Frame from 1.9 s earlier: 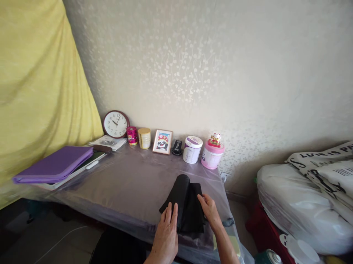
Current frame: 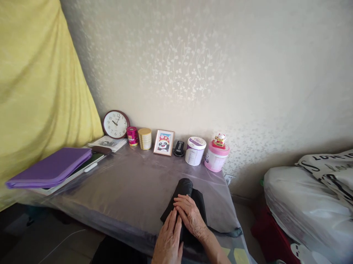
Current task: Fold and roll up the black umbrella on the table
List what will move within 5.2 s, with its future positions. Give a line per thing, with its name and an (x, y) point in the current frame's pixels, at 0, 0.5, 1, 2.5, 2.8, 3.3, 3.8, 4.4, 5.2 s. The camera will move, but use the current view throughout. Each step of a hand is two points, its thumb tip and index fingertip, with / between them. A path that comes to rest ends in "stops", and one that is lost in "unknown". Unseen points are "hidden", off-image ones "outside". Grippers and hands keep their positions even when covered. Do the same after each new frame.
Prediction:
left hand: (175, 243)/(181, 216) (175, 240)/(178, 213) (174, 238)/(177, 213) (172, 240)/(175, 220) (171, 238)/(169, 209) (170, 238)/(174, 216) (170, 238)/(170, 216) stops
right hand: (179, 207)/(172, 205) (179, 182)/(175, 184) (208, 195)/(204, 197) (180, 192)/(180, 188) (175, 196)/(172, 193) (176, 202)/(170, 198) (177, 194)/(172, 193) (199, 185)/(196, 185) (193, 201)/(192, 197)

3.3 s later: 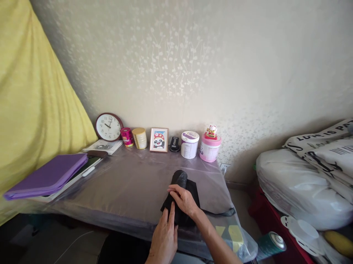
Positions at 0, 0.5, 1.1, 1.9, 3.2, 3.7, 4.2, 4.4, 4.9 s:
right hand: (173, 192)/(168, 189) (175, 185)/(169, 184) (195, 175)/(193, 175) (190, 190)/(189, 186) (179, 187)/(177, 186) (178, 187)/(176, 186) (198, 189)/(195, 188) (193, 187)/(189, 189) (193, 189)/(187, 186)

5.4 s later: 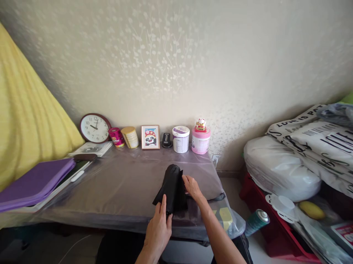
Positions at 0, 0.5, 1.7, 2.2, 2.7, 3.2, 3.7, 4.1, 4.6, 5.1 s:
left hand: (167, 213)/(164, 195) (165, 210)/(159, 195) (163, 210)/(161, 193) (163, 210)/(159, 195) (161, 212)/(157, 195) (162, 210)/(157, 195) (161, 210)/(157, 195) (162, 210)/(157, 195) (163, 211)/(159, 195) (164, 216)/(168, 197)
right hand: (183, 177)/(180, 181) (172, 178)/(173, 173) (164, 199)/(159, 185) (160, 192)/(152, 192) (161, 171)/(157, 173) (183, 169)/(179, 171) (177, 179)/(172, 176) (177, 179)/(173, 175) (171, 176)/(172, 173) (164, 178)/(176, 172)

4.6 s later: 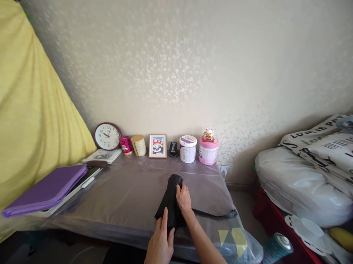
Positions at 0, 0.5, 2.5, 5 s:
black folding umbrella: (172, 202) (172, 200) (186, 198) (187, 208)
left hand: (169, 227)/(166, 209) (170, 233)/(174, 211) (192, 244)/(186, 225) (191, 254)/(189, 220)
right hand: (178, 188)/(179, 184) (171, 190)/(183, 184) (187, 187)/(191, 180) unknown

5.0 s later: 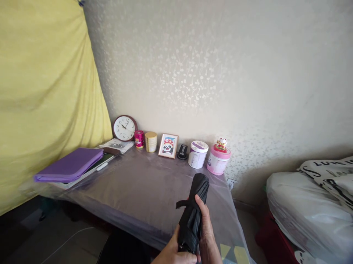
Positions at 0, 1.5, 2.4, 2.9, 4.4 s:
black folding umbrella: (194, 213) (192, 205) (187, 207) stops
left hand: (194, 259)/(193, 225) (187, 234)/(179, 203) (179, 232)/(185, 210) (177, 235)/(183, 214) (164, 242)/(175, 212)

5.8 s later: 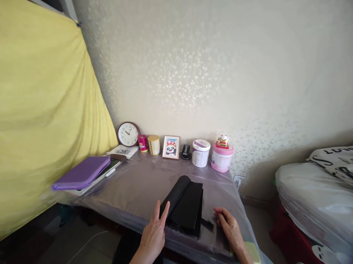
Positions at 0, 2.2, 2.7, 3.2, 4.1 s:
black folding umbrella: (183, 203) (190, 193) (196, 201) (200, 208) (204, 211)
left hand: (157, 230)/(169, 203) (185, 221)/(185, 208) (181, 227)/(181, 204) (185, 237)/(185, 213) (181, 247)/(188, 216)
right hand: (218, 213)/(214, 211) (207, 200)/(207, 201) (233, 226)/(232, 228) unknown

